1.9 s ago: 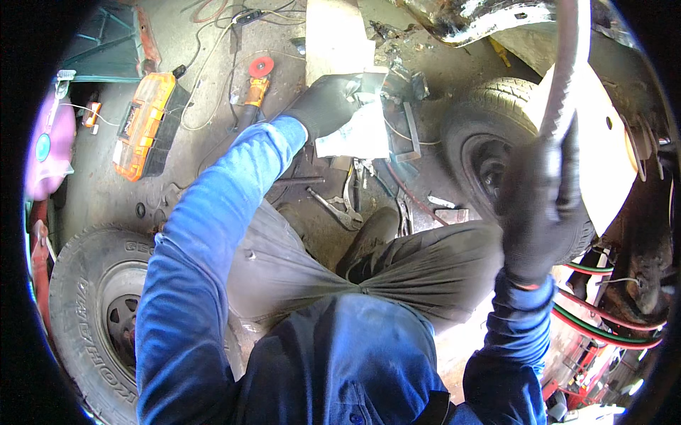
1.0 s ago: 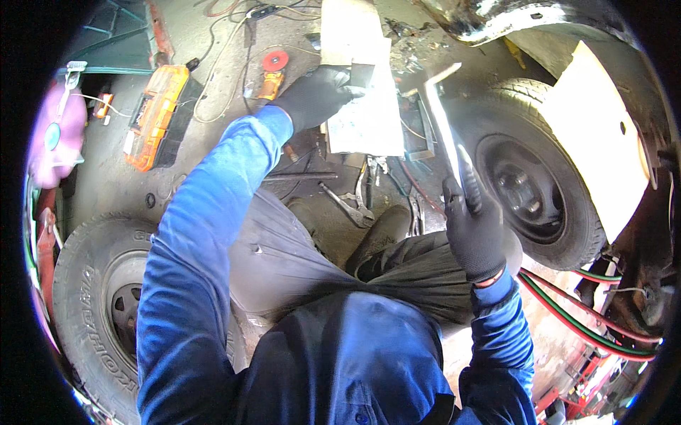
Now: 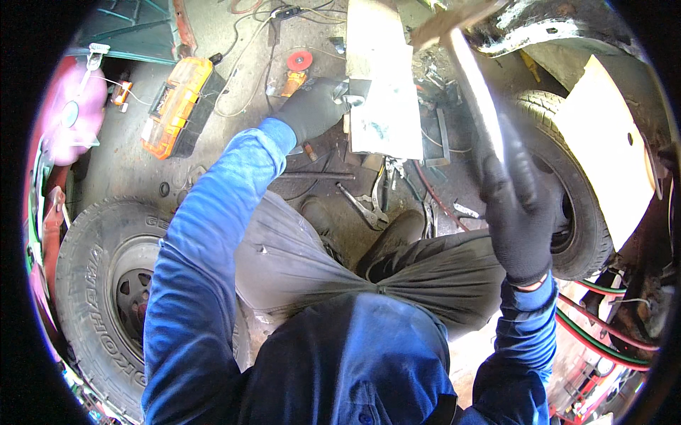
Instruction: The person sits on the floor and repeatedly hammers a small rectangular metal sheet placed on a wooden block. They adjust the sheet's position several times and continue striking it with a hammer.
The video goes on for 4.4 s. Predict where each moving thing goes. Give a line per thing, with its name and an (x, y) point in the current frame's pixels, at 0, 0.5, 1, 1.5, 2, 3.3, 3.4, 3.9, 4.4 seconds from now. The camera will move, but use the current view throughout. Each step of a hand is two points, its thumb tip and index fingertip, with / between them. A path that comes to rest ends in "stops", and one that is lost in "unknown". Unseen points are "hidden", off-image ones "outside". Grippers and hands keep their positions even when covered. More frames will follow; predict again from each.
body hammer with shiny handle: (477, 96) (497, 67) (472, 89) (443, 116) (404, 146) (409, 144) (410, 145) (410, 147) (413, 150)
flat tapered steel chisel: (359, 89) (361, 88) (352, 86) (356, 93) (321, 88) (318, 103) (316, 102) (323, 130) (327, 112)
left hand: (358, 100)/(343, 98) (364, 101)/(354, 100) (356, 98)/(335, 106) (351, 104)/(341, 96) (311, 82)/(318, 81) (300, 96)/(303, 92) (297, 101)/(300, 95) (309, 140)/(306, 130) (315, 118)/(309, 112)
right hand: (492, 168)/(501, 127) (498, 152)/(510, 107) (487, 158)/(496, 113) (449, 168)/(456, 139) (409, 180)/(413, 164) (414, 181)/(414, 165) (415, 180)/(415, 163) (415, 176)/(416, 163) (417, 185)/(417, 177)

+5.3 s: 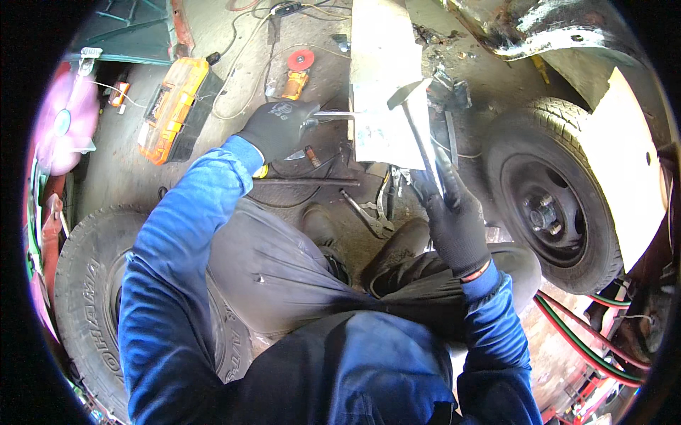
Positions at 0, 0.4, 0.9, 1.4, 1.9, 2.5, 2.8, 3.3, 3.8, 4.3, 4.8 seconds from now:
body hammer with shiny handle: (424, 146) (420, 161) (425, 158) (507, 106) (520, 109) (529, 81) (446, 129) (587, 85) (585, 70) (529, 84) (531, 91)
flat tapered steel chisel: (333, 115) (335, 94) (368, 80) (380, 83) (349, 74) (366, 86) (372, 87) (378, 87) (378, 85) (380, 83) (391, 83)
left hand: (304, 129)/(312, 109) (322, 96)/(321, 90) (375, 92)/(373, 79) (381, 101)/(382, 90) (360, 88)/(351, 88) (368, 102)/(359, 90) (366, 103)/(366, 89) (372, 104)/(375, 88) (380, 101)/(382, 88) (383, 102)/(385, 88) (392, 97)/(391, 86)
right hand: (433, 192)/(440, 154) (428, 199)/(434, 170) (433, 199)/(439, 170) (521, 188)/(528, 125) (529, 193)/(541, 141) (544, 186)/(555, 123) (483, 174)/(495, 113) (539, 166)/(572, 101) (575, 175)/(592, 111) (531, 166)/(542, 112) (538, 165)/(550, 112)

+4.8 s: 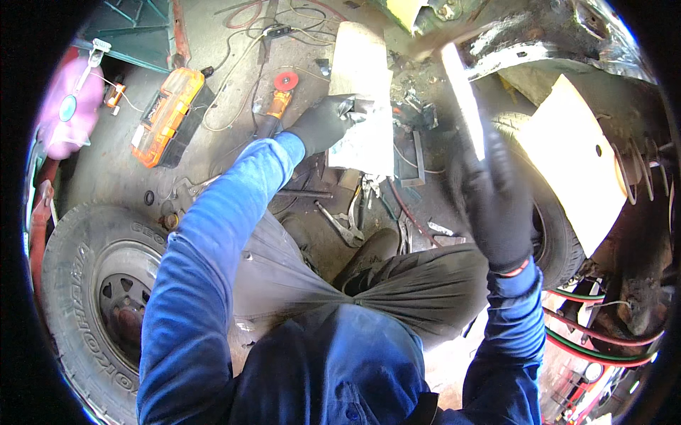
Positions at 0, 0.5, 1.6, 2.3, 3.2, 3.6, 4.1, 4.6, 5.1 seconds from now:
body hammer with shiny handle: (466, 104) (455, 113) (408, 159) (419, 164) (456, 143) (550, 114) (568, 107) (450, 145) (422, 190)
flat tapered steel chisel: (362, 106) (366, 106) (356, 104) (371, 106) (378, 106) (387, 108) (396, 109) (395, 111) (333, 93)
left hand: (362, 119)/(363, 109) (370, 117)/(366, 107) (353, 117)/(351, 115) (367, 119)/(373, 114) (370, 125)/(364, 107) (376, 126)/(372, 105) (386, 125)/(379, 107) (382, 129)/(382, 116) (334, 105)/(326, 102)
right hand: (475, 161)/(484, 119) (465, 171)/(472, 129) (411, 184)/(414, 171) (419, 190)/(424, 172) (460, 192)/(469, 159) (527, 176)/(541, 141) (554, 173)/(561, 133) (446, 190)/(453, 168) (415, 196)/(424, 184)

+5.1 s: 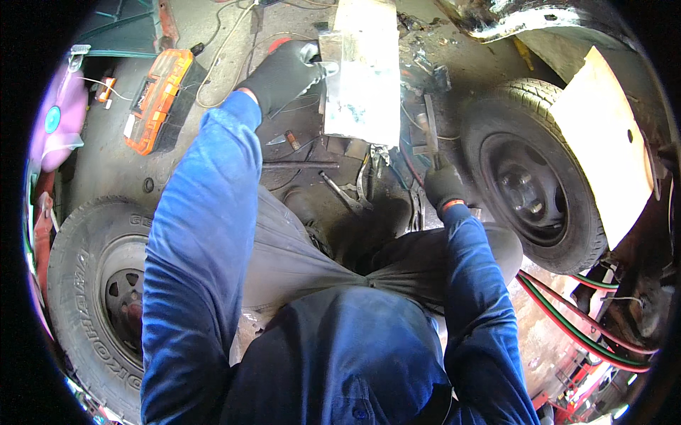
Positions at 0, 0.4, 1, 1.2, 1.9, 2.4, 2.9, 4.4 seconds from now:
body hammer with shiny handle: (436, 159) (428, 167) (413, 180) stops
flat tapered steel chisel: (331, 55) (289, 64) (257, 149) (322, 154) hidden hidden hidden hidden
shiny rectangular metal sheet: (363, 106) (362, 97) (397, 89) (498, 117) (551, 357) (556, 356) (588, 307) (365, 23)
left hand: (333, 68)/(324, 65) (288, 57)/(289, 57) (268, 124)/(257, 122) (315, 163)/(305, 161) (359, 187)/(349, 178) (364, 188)/(355, 176) (416, 268)/(414, 185) (296, 29)/(324, 15)
right hand: (429, 165)/(438, 152) (382, 148)/(396, 106) (426, 127)/(430, 107) (468, 140)/(465, 130) (491, 224)/(475, 187) (493, 228)/(468, 199) (462, 220)/(484, 186) (419, 90)/(404, 83)

